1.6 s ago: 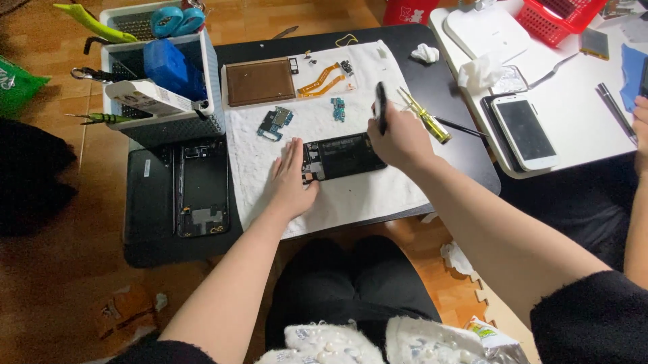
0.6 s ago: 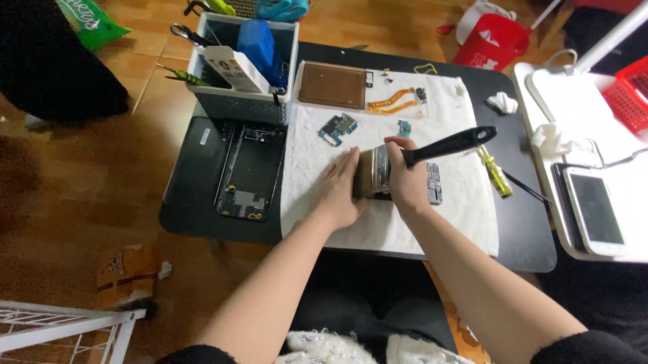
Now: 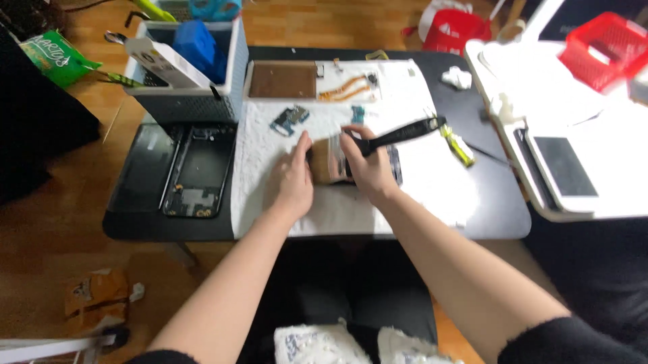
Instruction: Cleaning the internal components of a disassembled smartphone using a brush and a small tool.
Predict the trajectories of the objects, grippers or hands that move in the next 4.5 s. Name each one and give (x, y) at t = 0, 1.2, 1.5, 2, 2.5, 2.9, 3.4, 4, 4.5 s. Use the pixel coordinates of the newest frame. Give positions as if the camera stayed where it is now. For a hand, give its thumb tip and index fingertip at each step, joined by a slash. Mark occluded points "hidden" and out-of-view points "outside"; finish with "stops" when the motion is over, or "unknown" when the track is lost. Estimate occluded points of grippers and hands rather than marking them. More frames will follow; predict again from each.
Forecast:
black-handled paintbrush: (369, 146) (360, 145) (351, 129) (354, 136) (333, 136) (345, 126) (349, 147) (366, 156) (369, 157)
left hand: (303, 168)/(304, 133) (302, 173)/(314, 142) (303, 174)/(314, 142) (303, 173)/(310, 138) (316, 172)/(312, 140) (303, 173)/(306, 140) (300, 170)/(308, 140) (301, 165)/(307, 145) (301, 163)/(309, 146)
right hand: (345, 136)/(344, 131) (331, 153)/(334, 135) (332, 144)/(329, 128) (333, 149)/(332, 130) (317, 151)/(309, 139) (323, 137)/(320, 122) (319, 162)/(323, 140) (334, 165)/(336, 143) (336, 162)/(339, 141)

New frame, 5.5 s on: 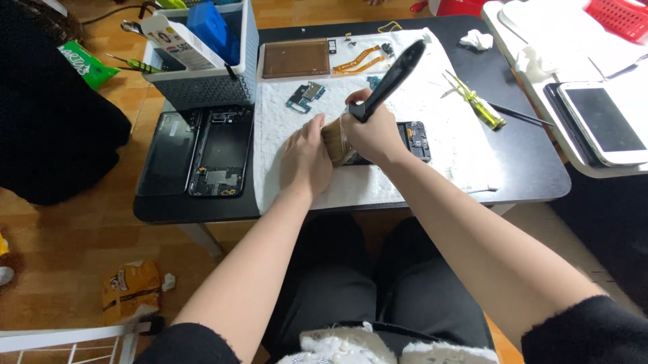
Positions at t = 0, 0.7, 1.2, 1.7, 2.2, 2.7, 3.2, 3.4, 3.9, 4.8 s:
black-handled paintbrush: (366, 109) (372, 104) (353, 110) (355, 105) (365, 102) (373, 114) (359, 118) (378, 118) (374, 94) (414, 97)
left hand: (319, 144)/(323, 118) (320, 139)/(326, 121) (324, 142)/(322, 110) (324, 144)/(324, 115) (323, 148)/(327, 115) (318, 145)/(322, 116) (325, 150)/(332, 126) (325, 152)/(333, 125) (320, 151)/(327, 121) (333, 157)/(329, 124)
right hand: (348, 121)/(344, 104) (348, 119)/(341, 103) (334, 116)/(330, 109) (333, 108)/(328, 103) (341, 123)/(346, 119) (344, 115)/(344, 103) (337, 130)/(332, 112) (351, 133)/(347, 113) (347, 101)/(345, 76) (391, 119)/(387, 102)

